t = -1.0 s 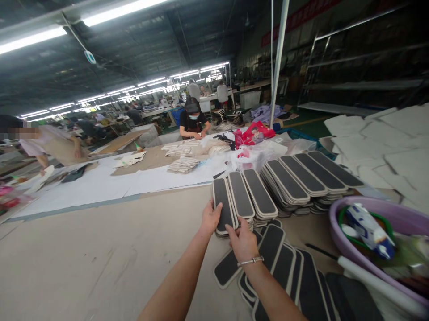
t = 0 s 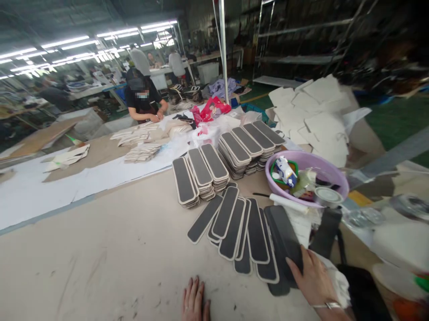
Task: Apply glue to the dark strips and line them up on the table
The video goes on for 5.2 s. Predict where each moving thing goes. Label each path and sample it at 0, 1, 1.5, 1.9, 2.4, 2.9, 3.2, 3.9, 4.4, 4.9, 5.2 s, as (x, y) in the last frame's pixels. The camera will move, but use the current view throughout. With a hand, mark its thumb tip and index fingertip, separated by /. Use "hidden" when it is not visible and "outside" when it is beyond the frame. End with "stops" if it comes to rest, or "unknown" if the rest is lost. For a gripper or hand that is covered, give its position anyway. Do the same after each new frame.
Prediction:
bunch of white-edged dark panels: (235, 226) (235, 226) (235, 226) (235, 226) (235, 226) (235, 226) (234, 225) (225, 242) (217, 265) (203, 293) (206, 294)
pile of plain dark strips: (285, 241) (284, 253) (294, 250) (302, 276) (314, 317) (303, 279) stops
left hand: (202, 298)/(202, 280) (205, 303)/(204, 284) (207, 310)/(203, 288) (202, 311)/(199, 292) (196, 267)/(192, 255) (222, 224)/(207, 220) (233, 224)/(216, 219) (233, 242)/(227, 239) (214, 273)/(214, 266) (195, 291)/(195, 277) (189, 282)/(199, 276)
right hand: (291, 257)/(301, 246) (276, 250)/(290, 246) (286, 250)/(305, 238) unknown

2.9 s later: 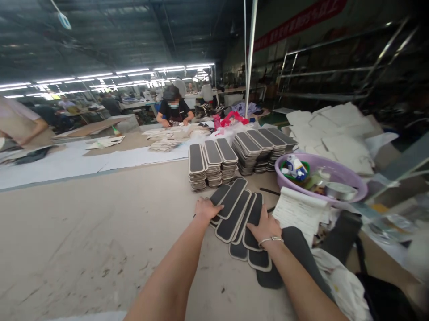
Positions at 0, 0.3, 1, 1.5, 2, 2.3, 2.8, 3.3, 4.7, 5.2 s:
bunch of white-edged dark panels: (236, 217) (236, 214) (226, 222) (212, 244) (189, 263) (191, 264) (179, 223) (172, 258) (200, 261) (201, 257)
single white-edged dark panel: (259, 250) (259, 250) (259, 250) (259, 250) (259, 250) (259, 250) (259, 250) (259, 250) (255, 228) (233, 239)
left hand: (224, 206)/(209, 203) (234, 208)/(218, 203) (232, 219)/(226, 219) (207, 241)/(208, 242) (186, 250)/(187, 246) (181, 240)/(192, 244) (181, 243)/(183, 231) unknown
right hand: (250, 222)/(265, 206) (250, 216)/(256, 201) (245, 232)/(248, 206) (230, 244)/(232, 230) (228, 233)/(230, 233) (193, 256)/(200, 251) (185, 251)/(189, 219) (177, 253)/(194, 212) (250, 228)/(255, 217) (229, 227)/(229, 223)

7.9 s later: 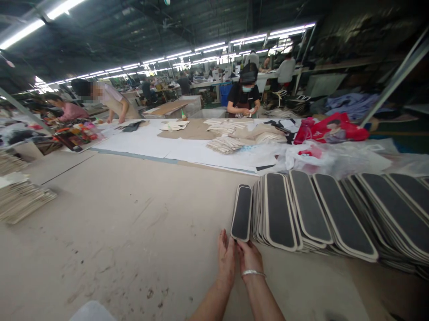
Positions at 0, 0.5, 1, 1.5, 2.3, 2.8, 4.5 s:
left hand: (230, 238)/(224, 231) (235, 285)/(231, 265) outside outside outside outside unknown

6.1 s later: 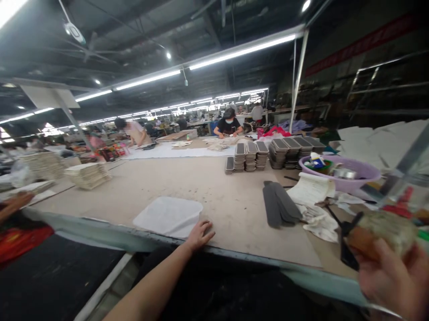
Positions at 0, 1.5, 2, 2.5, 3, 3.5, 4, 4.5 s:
plain dark strip: (350, 226) (262, 196) (234, 217) (228, 216) (233, 223) stops
glue bottle with red nozzle: (382, 234) (290, 204) (275, 210) (261, 215) (249, 219) (235, 227) (235, 226) (226, 232)
left hand: (212, 235)/(211, 226) (257, 203)/(255, 201) (207, 233)/(212, 223) (204, 230)/(201, 216) (212, 234)/(214, 236) stops
right hand: (365, 240)/(398, 239) (297, 212)/(302, 210) unknown

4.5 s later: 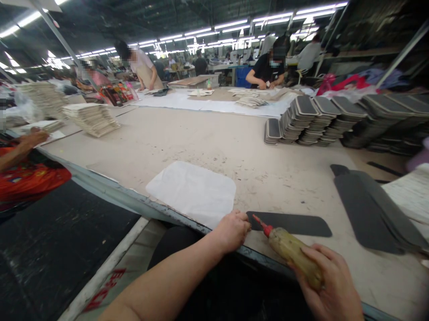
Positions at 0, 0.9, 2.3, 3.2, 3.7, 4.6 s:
glue bottle with red nozzle: (293, 253) (307, 255) (288, 256) (322, 276) (322, 266) (357, 274)
right hand: (296, 267)/(303, 250) (320, 273)/(308, 253) (297, 269)/(292, 254) (334, 298)/(324, 273) (326, 285)/(319, 265) (357, 289)/(356, 269)

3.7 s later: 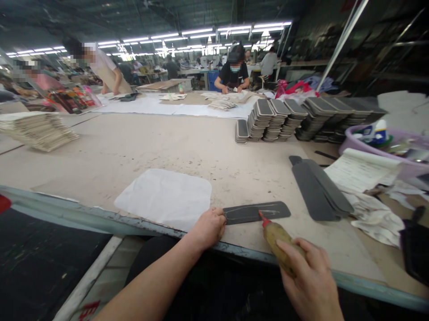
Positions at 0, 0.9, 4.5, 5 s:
plain dark strip: (255, 212) (257, 211) (233, 145) (235, 147)
glue bottle with red nozzle: (282, 244) (306, 244) hidden hidden
left hand: (224, 222)/(224, 228) (224, 222)/(224, 227) (225, 156)/(222, 158) (227, 154)/(224, 154)
right hand: (286, 260)/(279, 244) (307, 256)/(306, 240) unknown

